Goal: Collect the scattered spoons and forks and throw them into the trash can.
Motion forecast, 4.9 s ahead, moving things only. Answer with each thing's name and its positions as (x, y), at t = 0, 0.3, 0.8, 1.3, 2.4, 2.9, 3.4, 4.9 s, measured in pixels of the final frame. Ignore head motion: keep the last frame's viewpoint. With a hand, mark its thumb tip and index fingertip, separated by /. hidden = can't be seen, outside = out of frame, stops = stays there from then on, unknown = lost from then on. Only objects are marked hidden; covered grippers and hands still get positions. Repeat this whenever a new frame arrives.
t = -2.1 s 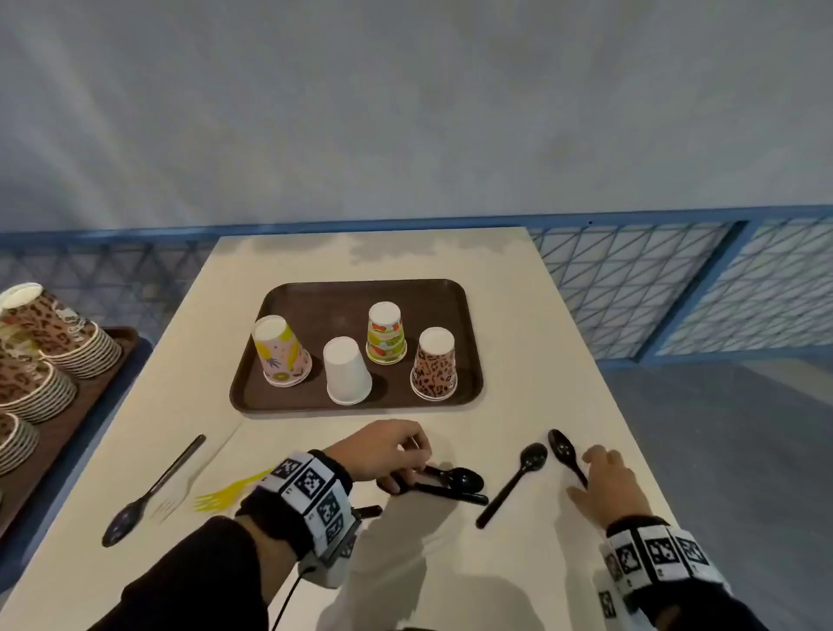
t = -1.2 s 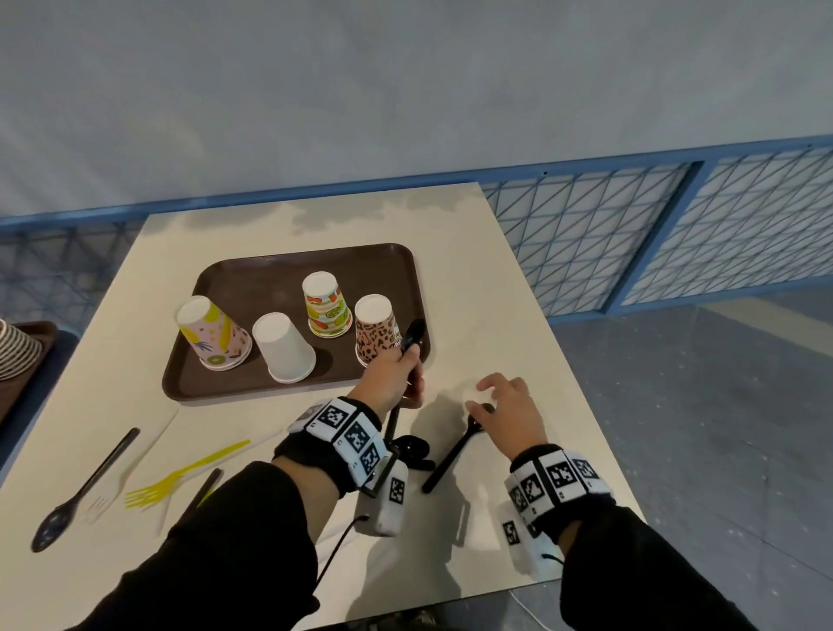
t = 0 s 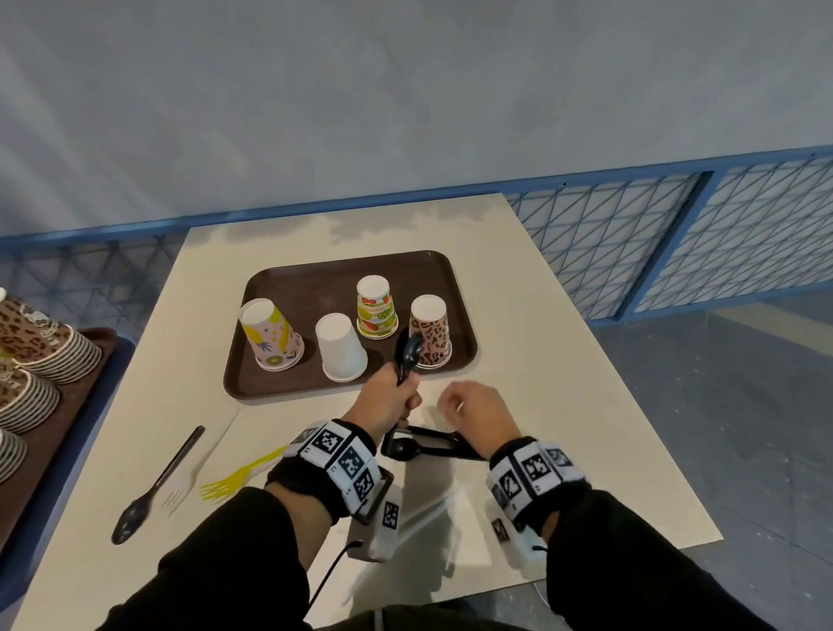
bunch of black plastic spoons: (405, 364) (357, 372) (341, 373) (357, 387) (384, 377) (331, 381) (231, 412) (229, 420)
bunch of white and yellow plastic forks: (237, 479) (237, 479) (237, 479) (237, 479) (237, 479) (237, 479) (237, 479) (360, 534)
left hand: (417, 374)/(416, 379) (369, 377)/(374, 387) (353, 376)/(359, 390) (369, 393)/(376, 403) (403, 365)/(411, 382) (344, 376)/(353, 382) (250, 411)/(247, 428) (247, 401)/(257, 435)
right hand: (446, 402)/(443, 404) (427, 451)/(425, 442) (439, 414)/(407, 419) (453, 441)/(420, 445) (429, 401)/(414, 381) (355, 382)/(353, 384) (340, 478)/(340, 469) (415, 531)/(402, 524)

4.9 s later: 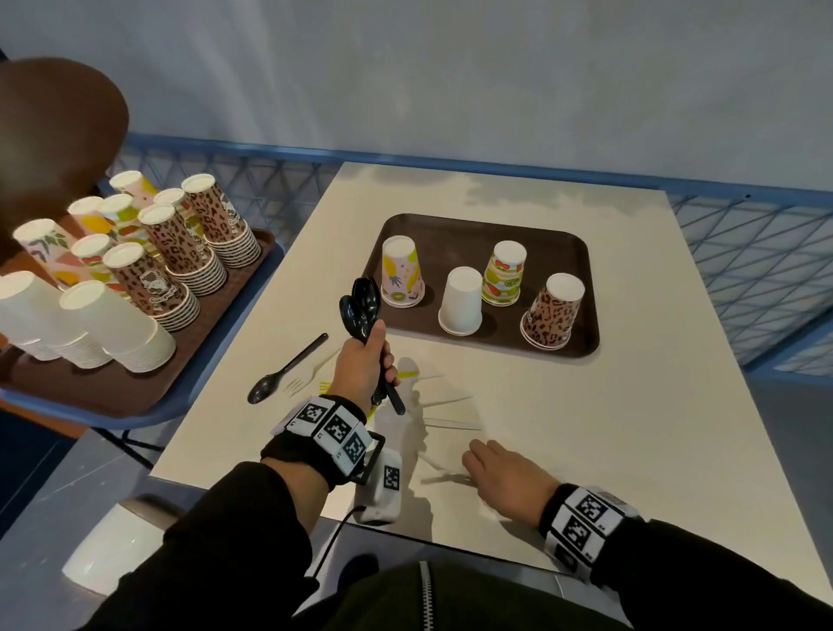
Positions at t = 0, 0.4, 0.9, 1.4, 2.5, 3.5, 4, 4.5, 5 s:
bunch of black plastic spoons: (366, 332) (328, 327) (298, 333) (272, 346) (252, 356) (200, 332) (191, 356) (166, 376) outside
bunch of white and yellow plastic forks: (445, 471) (413, 415) (421, 395) (418, 395) (360, 366) (307, 374) (305, 380) (271, 386) (70, 396)
left hand: (382, 321)/(386, 352) (343, 324)/(346, 354) (312, 327)/(317, 354) (287, 340)/(293, 368) (264, 349)/(271, 378) (216, 331)/(212, 358) (207, 356)/(204, 384) (183, 374)/(185, 402) outside
right hand: (493, 490)/(482, 479) (433, 427)/(430, 406) (450, 400)/(450, 388) (438, 408)/(436, 391) (389, 384)/(376, 359) (355, 382)/(324, 365) (346, 388)/(330, 366) (306, 375)/(291, 368) (113, 417)/(105, 404)

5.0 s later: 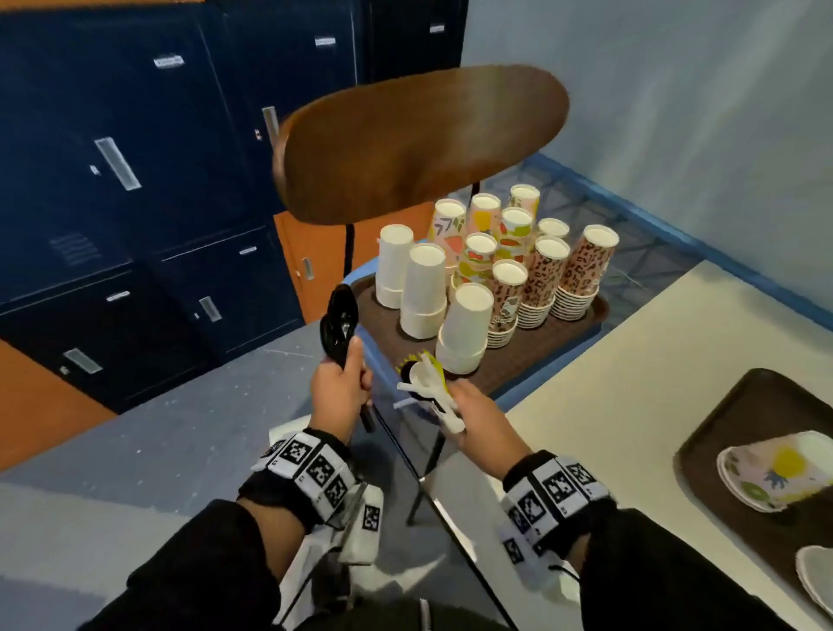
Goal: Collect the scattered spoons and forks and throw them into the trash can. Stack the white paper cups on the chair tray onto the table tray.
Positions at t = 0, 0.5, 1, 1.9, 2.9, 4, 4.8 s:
bunch of black plastic spoons: (341, 338) (240, 412) (277, 473) hidden hidden hidden hidden
bunch of white and yellow plastic forks: (431, 388) (293, 386) (303, 466) hidden hidden hidden hidden
stack of white paper cups: (465, 328) (465, 328) (465, 328) (465, 328) (465, 328) (461, 330) outside
stack of white paper cups: (423, 290) (423, 290) (423, 290) (423, 290) (423, 290) (420, 289) (795, 405)
left hand: (357, 338)/(365, 373) (249, 417)/(242, 428) (284, 476)/(284, 481) (304, 471)/(311, 479) (380, 288)/(381, 268) (431, 319)/(430, 272) (829, 478)/(820, 383)
right hand: (438, 421)/(433, 399) (284, 416)/(292, 407) (304, 482)/(311, 484) (313, 464)/(314, 472) (408, 280)/(407, 250) (425, 350)/(469, 322) outside

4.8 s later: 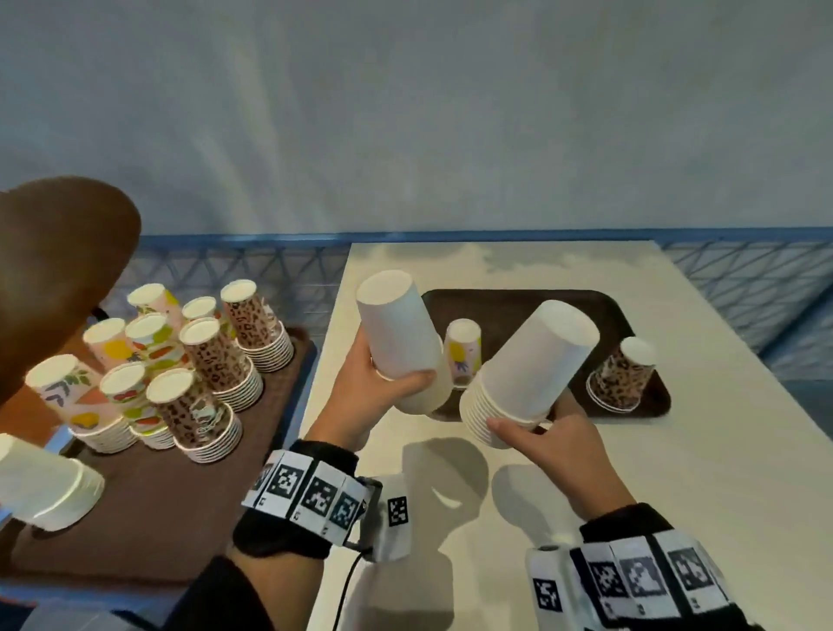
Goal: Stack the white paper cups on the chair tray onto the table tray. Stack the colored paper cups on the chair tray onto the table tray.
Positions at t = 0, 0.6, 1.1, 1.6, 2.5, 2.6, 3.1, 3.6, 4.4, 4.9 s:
stack of white paper cups: (527, 373) (680, 347) (647, 325) (607, 323) (545, 319) stops
stack of white paper cups: (404, 341) (550, 336) (529, 358) (531, 374) stops
stack of leopard-print paper cups: (193, 415) (193, 415) (193, 415) (193, 415) (193, 415) (193, 415) (193, 415) (203, 416) (383, 367) (680, 361)
stack of green fruit-print paper cups: (138, 405) (138, 405) (138, 405) (138, 405) (138, 405) (138, 405) (138, 405) (152, 405) (303, 368) (562, 343)
left hand: (436, 379)/(403, 317) (589, 357)/(542, 317) (560, 396)/(505, 345) unknown
right hand: (489, 423)/(519, 371) (648, 392)/(671, 345) (626, 368)/(641, 323) unknown

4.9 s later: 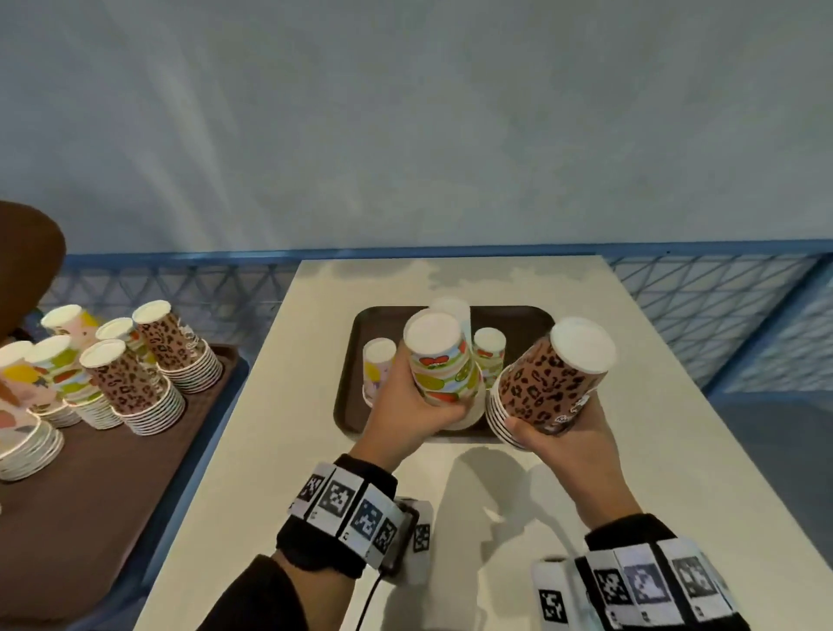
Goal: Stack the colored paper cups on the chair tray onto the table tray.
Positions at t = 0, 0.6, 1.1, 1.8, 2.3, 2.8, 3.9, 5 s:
stack of leopard-print paper cups: (548, 384) (629, 389) (634, 383) (577, 393) (548, 398) stops
stack of leopard-print paper cups: (131, 386) (131, 386) (131, 386) (131, 386) (131, 386) (131, 386) (149, 393) (331, 394)
stack of green fruit-print paper cups: (442, 366) (511, 301) (497, 338) (497, 348) stops
stack of green fruit-print paper cups: (72, 379) (72, 379) (72, 379) (72, 379) (72, 379) (72, 379) (85, 398) (250, 391)
left hand: (473, 410)/(441, 345) (531, 326)/(492, 296) (510, 361)/(467, 335) unknown
right hand: (500, 427)/(544, 371) (584, 422)/(627, 379) (591, 412)/(629, 377) unknown

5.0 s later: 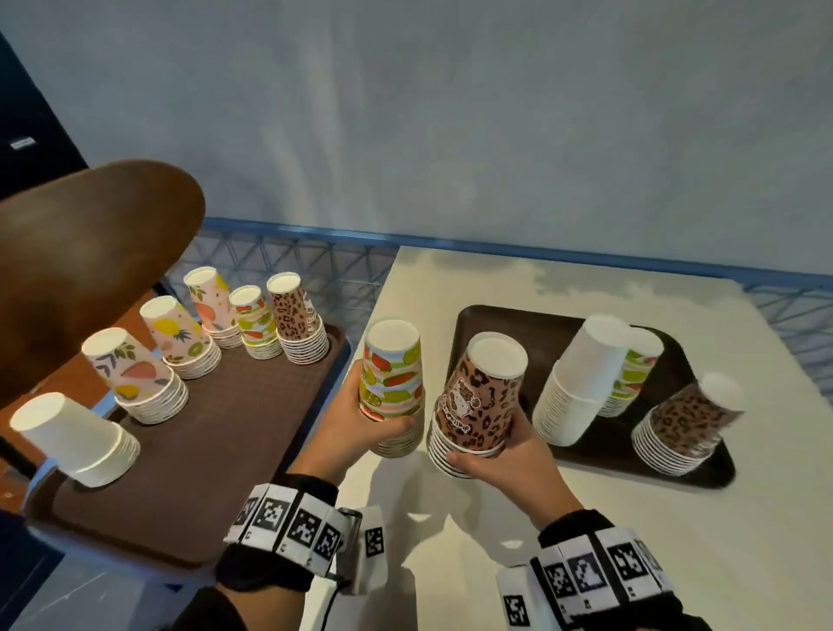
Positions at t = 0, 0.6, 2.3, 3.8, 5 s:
stack of leopard-print paper cups: (476, 403) (675, 427) (715, 406) (715, 406) hidden
stack of green fruit-print paper cups: (392, 385) (555, 379) hidden (644, 339) hidden
left hand: (419, 427)/(401, 367) (592, 435)/(562, 361) unknown
right hand: (445, 462)/(472, 403) (623, 477)/(670, 419) unknown

